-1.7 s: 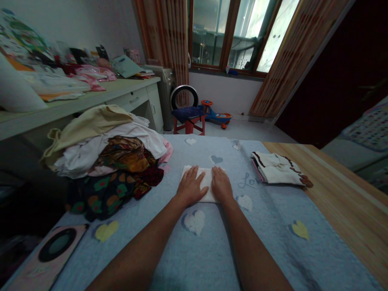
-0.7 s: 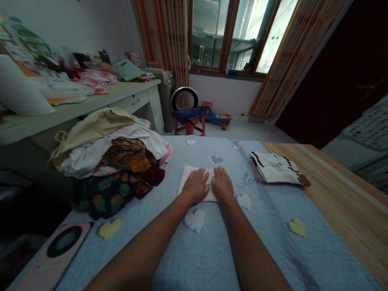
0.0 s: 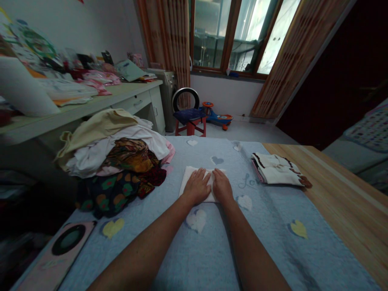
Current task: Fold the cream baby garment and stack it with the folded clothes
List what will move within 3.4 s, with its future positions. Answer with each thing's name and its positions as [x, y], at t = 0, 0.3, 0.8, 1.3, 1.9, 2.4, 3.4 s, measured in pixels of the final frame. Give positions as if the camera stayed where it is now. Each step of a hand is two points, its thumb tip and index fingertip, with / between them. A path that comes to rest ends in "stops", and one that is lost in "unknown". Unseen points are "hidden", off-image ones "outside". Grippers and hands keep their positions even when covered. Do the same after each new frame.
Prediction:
left hand: [210, 186]/[210, 174] [210, 186]/[210, 174] [210, 185]/[210, 175] [204, 182]/[203, 172] [188, 178]/[181, 173] [188, 182]/[184, 179] [197, 177]/[195, 167]
right hand: [217, 180]/[212, 171] [216, 179]/[214, 170] [216, 180]/[212, 171] [214, 180]/[212, 170] [213, 180]/[217, 169] [209, 180]/[210, 170] [205, 176]/[203, 173]

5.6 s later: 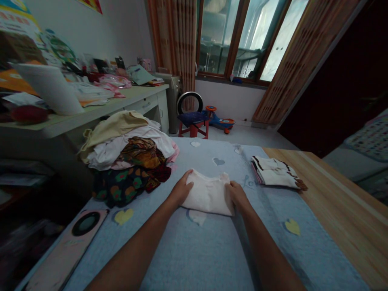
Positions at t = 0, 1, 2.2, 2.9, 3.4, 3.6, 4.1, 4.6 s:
left hand: [192, 184]/[193, 171] [206, 197]/[203, 183] [202, 191]/[204, 178] [205, 197]/[204, 183] [204, 198]/[205, 183] [204, 198]/[204, 183] [204, 199]/[203, 185] [206, 208]/[202, 186]
right hand: [226, 185]/[224, 188] [215, 189]/[217, 180] [209, 192]/[214, 178] [209, 194]/[208, 183] [209, 194]/[209, 183] [209, 194]/[212, 179] [216, 193]/[212, 190] [211, 197]/[214, 184]

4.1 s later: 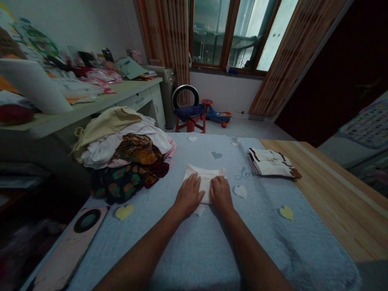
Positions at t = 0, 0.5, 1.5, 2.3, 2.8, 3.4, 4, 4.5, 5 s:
cream baby garment: [204, 186] [204, 186] [204, 186] [205, 187] [204, 186] [208, 186] [256, 172] [276, 158] [277, 160]
left hand: [202, 191]/[201, 179] [204, 200]/[200, 179] [205, 188]/[205, 175] [190, 180]/[183, 179] [188, 179]/[186, 171] [197, 184]/[201, 173] [242, 170]/[243, 161] [261, 159]/[261, 151] [262, 161]/[260, 153]
right hand: [213, 186]/[210, 183] [210, 189]/[212, 177] [208, 186]/[211, 173] [222, 184]/[228, 184] [221, 184]/[222, 181] [224, 184]/[218, 177] [271, 171]/[265, 164] [291, 159]/[285, 153] [289, 161]/[284, 155]

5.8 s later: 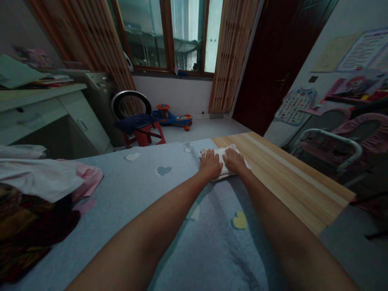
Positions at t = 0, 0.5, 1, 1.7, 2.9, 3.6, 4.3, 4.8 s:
left hand: [221, 163]/[217, 155] [220, 168]/[218, 158] [220, 168]/[217, 157] [150, 217]/[153, 201] [117, 235]/[122, 217] [115, 237]/[120, 219] [114, 237]/[119, 220] [75, 238]/[92, 224]

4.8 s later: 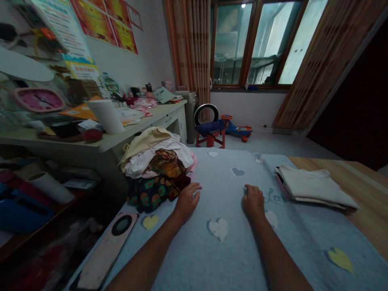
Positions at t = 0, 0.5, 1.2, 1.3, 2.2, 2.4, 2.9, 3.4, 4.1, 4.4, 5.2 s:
pale yellow garment with white frills: [145, 141] [146, 140] [148, 138] [150, 139] [166, 158] [177, 168] [205, 185] [241, 192] [239, 190] stops
white garment: [159, 149] [159, 149] [159, 149] [159, 149] [166, 137] [176, 141] [189, 165] [198, 181] [196, 176] [182, 152] [155, 146]
left hand: [197, 192]/[202, 189] [144, 161]/[142, 150] [145, 148]/[144, 141] [145, 147]/[144, 143] [193, 166]/[196, 162] [205, 186]/[212, 181] [207, 199]/[216, 192] [195, 196]/[194, 179] [189, 173]/[191, 166] [175, 147]/[176, 136] [158, 156]/[153, 148]
right hand: [248, 195]/[245, 186] [246, 195]/[243, 189] [246, 195]/[243, 190] [246, 195]/[243, 190] [245, 194]/[242, 189] [233, 196]/[234, 183] [229, 196]/[224, 189] [265, 187]/[260, 185] [252, 186]/[255, 181] [251, 186]/[253, 182] [251, 188]/[252, 182]

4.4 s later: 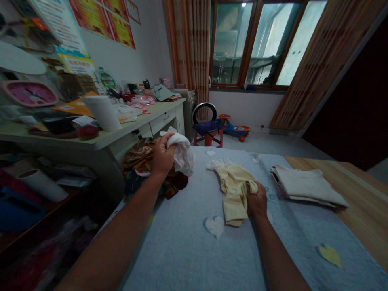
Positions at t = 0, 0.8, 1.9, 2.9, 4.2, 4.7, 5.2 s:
pale yellow garment with white frills: [236, 188] [235, 188] [234, 187] [216, 186] [217, 193] [217, 200] [219, 200]
white garment: [180, 150] [153, 144] [152, 149] stops
left hand: [173, 146]/[175, 134] [155, 155]/[151, 147] [227, 218]/[230, 206] [182, 179]/[187, 176] [193, 186]/[184, 175] [198, 189]/[192, 177] [190, 186]/[189, 177]
right hand: [248, 185]/[250, 181] [248, 187]/[249, 182] [242, 187]/[242, 187] [244, 189]/[241, 190] [232, 199]/[229, 205] [232, 192]/[236, 181] [253, 184]/[250, 187]

